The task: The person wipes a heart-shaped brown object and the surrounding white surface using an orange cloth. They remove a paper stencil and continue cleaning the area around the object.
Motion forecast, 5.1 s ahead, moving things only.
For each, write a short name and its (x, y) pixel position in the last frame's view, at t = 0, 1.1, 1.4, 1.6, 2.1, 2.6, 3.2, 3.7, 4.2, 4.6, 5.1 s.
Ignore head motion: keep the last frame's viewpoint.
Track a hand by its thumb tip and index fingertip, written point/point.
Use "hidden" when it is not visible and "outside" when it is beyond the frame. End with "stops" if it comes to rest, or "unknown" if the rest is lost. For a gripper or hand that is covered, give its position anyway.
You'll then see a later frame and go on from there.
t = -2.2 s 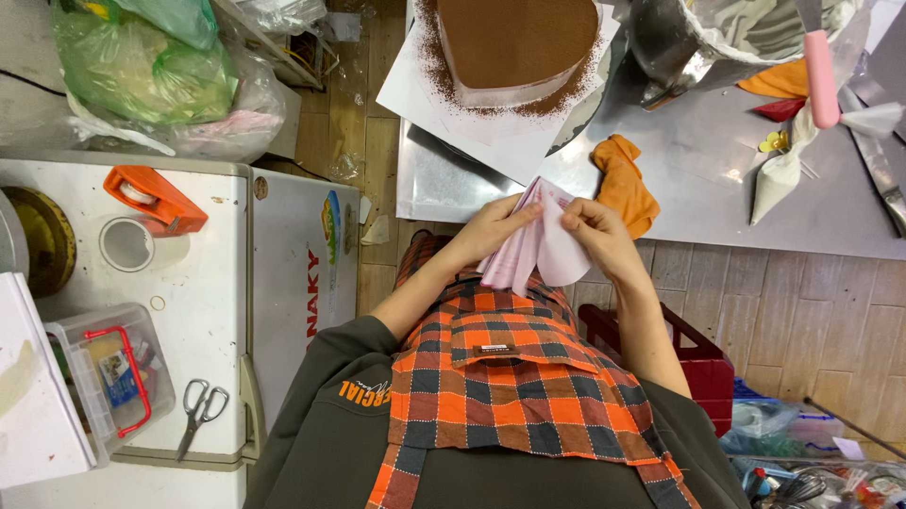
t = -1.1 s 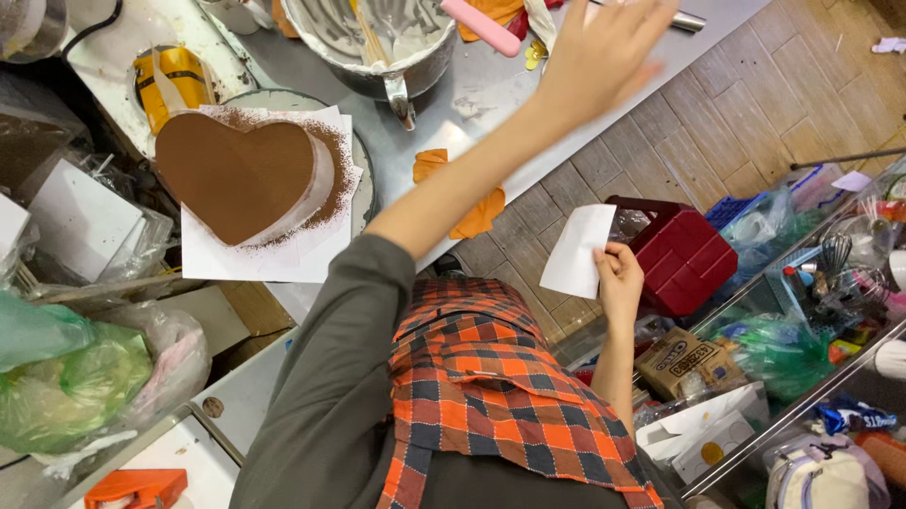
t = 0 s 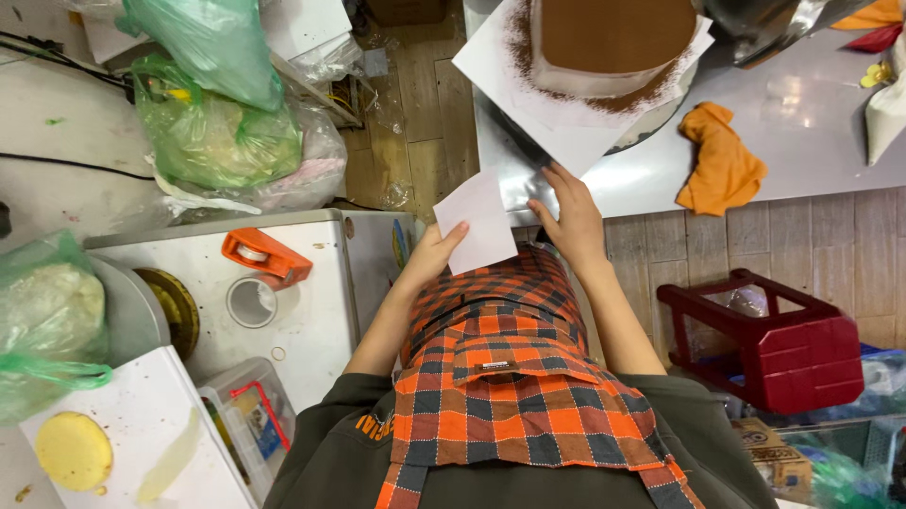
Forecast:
heart-shaped cocoa cake on white board: (612, 31) (553, 51) (553, 51) (553, 51) (553, 51) (553, 51) (553, 51) (566, 80) (587, 80) (586, 120) (646, 115)
round cake turntable: (595, 71) hidden hidden hidden hidden hidden hidden hidden hidden (559, 132) (611, 130)
white paper sheet: (476, 223) (494, 228) (493, 210) (503, 196) (513, 197) (527, 230) (533, 237) (514, 238) (514, 242) (515, 252) (522, 251)
cocoa-dusted paper strip: hidden (564, 121) (569, 123) (566, 121) (541, 125) (568, 166) (525, 247) (511, 248) (511, 252) (510, 263) (516, 262)
cocoa-dusted paper strip: hidden hidden hidden hidden hidden (505, 106) (505, 106) (505, 106) (505, 106) (605, 138) (611, 142)
left hand: (465, 224)/(472, 226) (483, 228)/(491, 237) (482, 210)/(490, 217) (493, 198)/(500, 204) (504, 198)/(510, 205) (514, 235)/(522, 224) (519, 226)/(536, 230) (496, 233)/(518, 230) (497, 236)/(517, 232) (499, 243)/(521, 246) (505, 242)/(526, 244)
right hand: (533, 202)/(550, 170) (616, 118)/(605, 128) (622, 111)/(614, 127) (612, 113)/(611, 132) (579, 132)/(582, 146) (579, 181)/(583, 194) (560, 236)/(571, 242) (615, 162)/(629, 137) (626, 170)/(628, 165) (628, 157)/(610, 160) (625, 149)/(624, 161)

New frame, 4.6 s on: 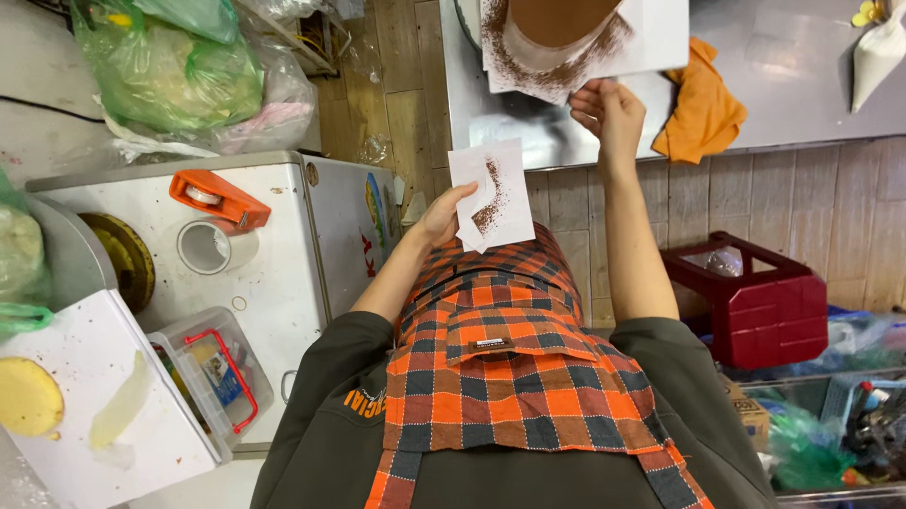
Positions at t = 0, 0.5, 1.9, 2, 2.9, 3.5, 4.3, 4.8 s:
heart-shaped cocoa cake on white board: (562, 17) (584, 8) stops
round cake turntable: (531, 28) (556, 19) stops
white paper sheet: (490, 194) (497, 193) (555, 163) (554, 165) (559, 157) (539, 166) (458, 162) (416, 135)
cocoa-dusted paper strip: (484, 206) (491, 205) (558, 144) (557, 145) (559, 146) hidden hidden hidden
cocoa-dusted paper strip: (583, 68) (591, 73) (567, 179) (567, 180) (591, 165) (549, 162) (467, 151) (437, 131)
left hand: (472, 184)/(496, 188) (479, 183)/(501, 186) (545, 148)/(560, 155) (544, 156)/(558, 160) (550, 154)/(567, 161) (524, 167)/(541, 169) (447, 166)/(468, 157) (401, 139)/(426, 135)
right hand: (607, 82)/(589, 87) (605, 74)/(603, 89) (595, 165)/(600, 168) (596, 165)/(600, 169) (588, 192)/(598, 201) (601, 152)/(610, 163) (578, 122)/(570, 103) (521, 76)/(516, 66)

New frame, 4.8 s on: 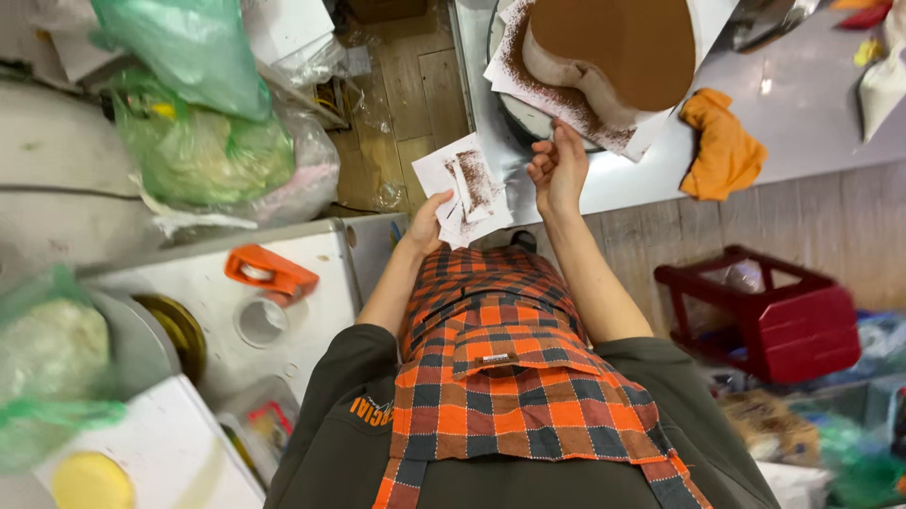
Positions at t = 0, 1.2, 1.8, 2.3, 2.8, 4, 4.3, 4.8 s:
heart-shaped cocoa cake on white board: (612, 49) (612, 49) (585, 86) (582, 79) (573, 71) (546, 39) (536, 35) (531, 32)
round cake turntable: (573, 68) hidden (532, 71) (532, 69) (545, 65) (573, 53) (562, 51) (558, 57)
white paper sheet: (462, 188) (466, 176) (463, 175) (456, 171) (447, 162) (420, 170) (434, 178) (448, 192)
cocoa-dusted paper strip: (566, 110) (527, 130) (465, 187) (458, 175) (447, 177) (426, 182) (437, 191) (450, 204)
left hand: (448, 194)/(470, 188) (455, 170)/(473, 179) (451, 166)/(469, 175) (444, 179)/(459, 170) (429, 156)/(451, 161) (403, 158)/(425, 162) (418, 169)/(438, 173) (431, 180)/(451, 187)
right hand: (561, 131)/(555, 122) (523, 141)/(514, 151) (475, 193)/(471, 210) (483, 180)/(478, 208) (606, 156)/(608, 171) (560, 162)/(541, 158) (574, 156)/(576, 149) (559, 136)/(550, 124)

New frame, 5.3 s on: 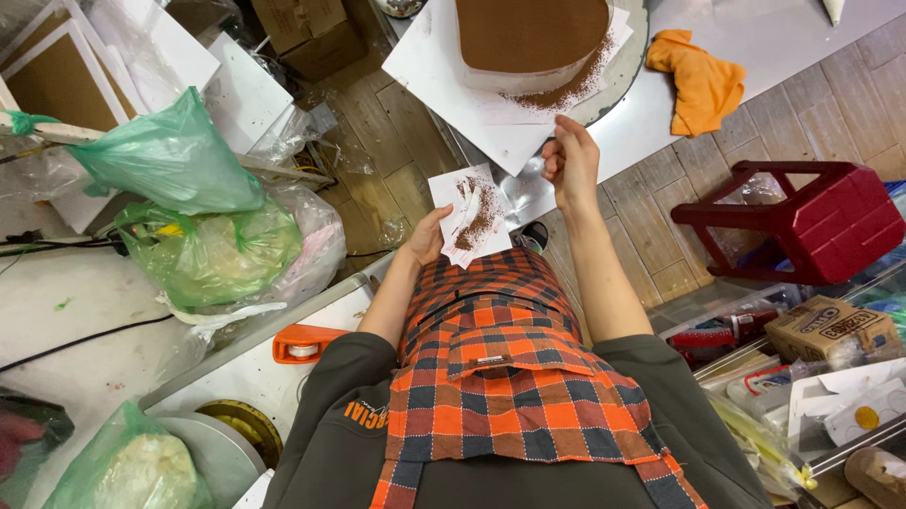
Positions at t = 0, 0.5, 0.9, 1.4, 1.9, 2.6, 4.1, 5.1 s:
heart-shaped cocoa cake on white board: (531, 31) (523, 29) (508, 30) stops
round cake turntable: (566, 49) (560, 52) (543, 53) stops
white paper sheet: (470, 212) (468, 209) (471, 209) (475, 210) (479, 207) (498, 211) (490, 208) (546, 161)
cocoa-dusted paper strip: (477, 222) (475, 219) (478, 219) (481, 221) (485, 219) (504, 221) hidden hidden
cocoa-dusted paper strip: (545, 103) (545, 103) (545, 103) (545, 103) (501, 106) (506, 112) (496, 194) (561, 140)
cocoa-dusted paper strip: (612, 40) (612, 40) (612, 40) (612, 40) (612, 40) (612, 40) (612, 40) (555, 62)
left hand: (449, 207)/(470, 203) (448, 204)/(469, 202) (451, 204)/(471, 200) (453, 202)/(474, 200) (458, 200)/(479, 197) (471, 194)/(497, 196) (437, 186)/(489, 195) (481, 139)/(537, 145)
right hand: (559, 127)/(555, 115) (523, 142)/(528, 122) (526, 160)/(523, 124) (520, 140)/(527, 117) (525, 111)/(521, 126) (532, 121)/(529, 138) (597, 58)/(599, 55) (567, 87)/(571, 95)

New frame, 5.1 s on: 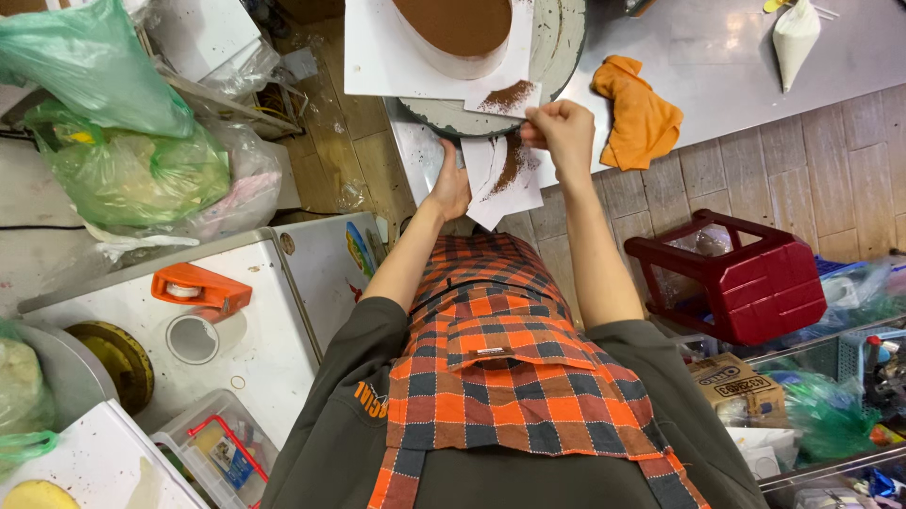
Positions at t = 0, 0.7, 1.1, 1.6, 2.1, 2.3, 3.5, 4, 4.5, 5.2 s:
heart-shaped cocoa cake on white board: (453, 23) (453, 23) (453, 23) (453, 23) (453, 23) (453, 23) (453, 23) (453, 23) (117, 69) (350, 6)
round cake turntable: (488, 49) (488, 49) (488, 49) (488, 49) (488, 49) (488, 49) (488, 49) (488, 49) (163, 104) (383, 7)
white paper sheet: (501, 175) (443, 196) (286, 240) (154, 253) (40, 193) (30, 178) hidden (57, 147) stops
cocoa-dusted paper strip: (504, 98) (346, 224) (57, 358) hidden hidden hidden hidden hidden hidden hidden
left hand: (440, 140)/(496, 157) (366, 186)/(438, 187) (228, 268)/(268, 231) (93, 273)/(93, 246) (3, 217)/outside outside outside (57, 179)/(43, 167) (206, 189)/(200, 168) (394, 144)/(401, 142)
right hand: (532, 109)/(534, 117) (476, 195)/(473, 196) (303, 240)/(300, 228) (112, 234)/(115, 230) outside outside outside (174, 215)/(195, 222) (342, 185)/(348, 182) (641, 76)/(642, 31)

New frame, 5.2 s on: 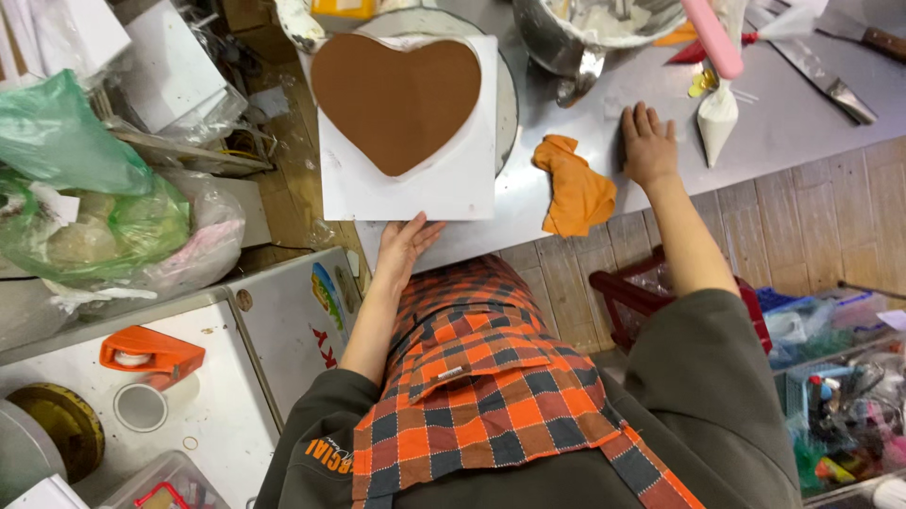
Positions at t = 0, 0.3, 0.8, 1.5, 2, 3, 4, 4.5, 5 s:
heart-shaped cocoa cake on white board: (398, 99) (382, 97) (375, 91) (390, 82) (380, 111) (387, 131) (387, 124) (403, 120) (409, 122)
round cake turntable: (428, 99) (413, 94) (409, 93) (404, 121) (408, 136) stops
translucent plastic scraper: (623, 134) (607, 127) (591, 165) (468, 141) (476, 178) (477, 189) (476, 230) (493, 210) (475, 212)
left hand: (420, 213)/(420, 207) (424, 212)/(428, 206) (353, 222)/(383, 213) (309, 228)/(356, 199) (349, 241)/(395, 227) (288, 238)/(327, 207) (333, 236)/(381, 221) (285, 259)/(336, 222) (295, 248)/(345, 213)
right hand: (634, 146)/(634, 109) (617, 124)/(613, 104) (593, 179)/(600, 174) (482, 140)/(489, 136) (471, 168)/(473, 153) (473, 151)/(473, 139) (471, 199)/(472, 189) (493, 179)/(497, 172) (472, 178)/(474, 169)

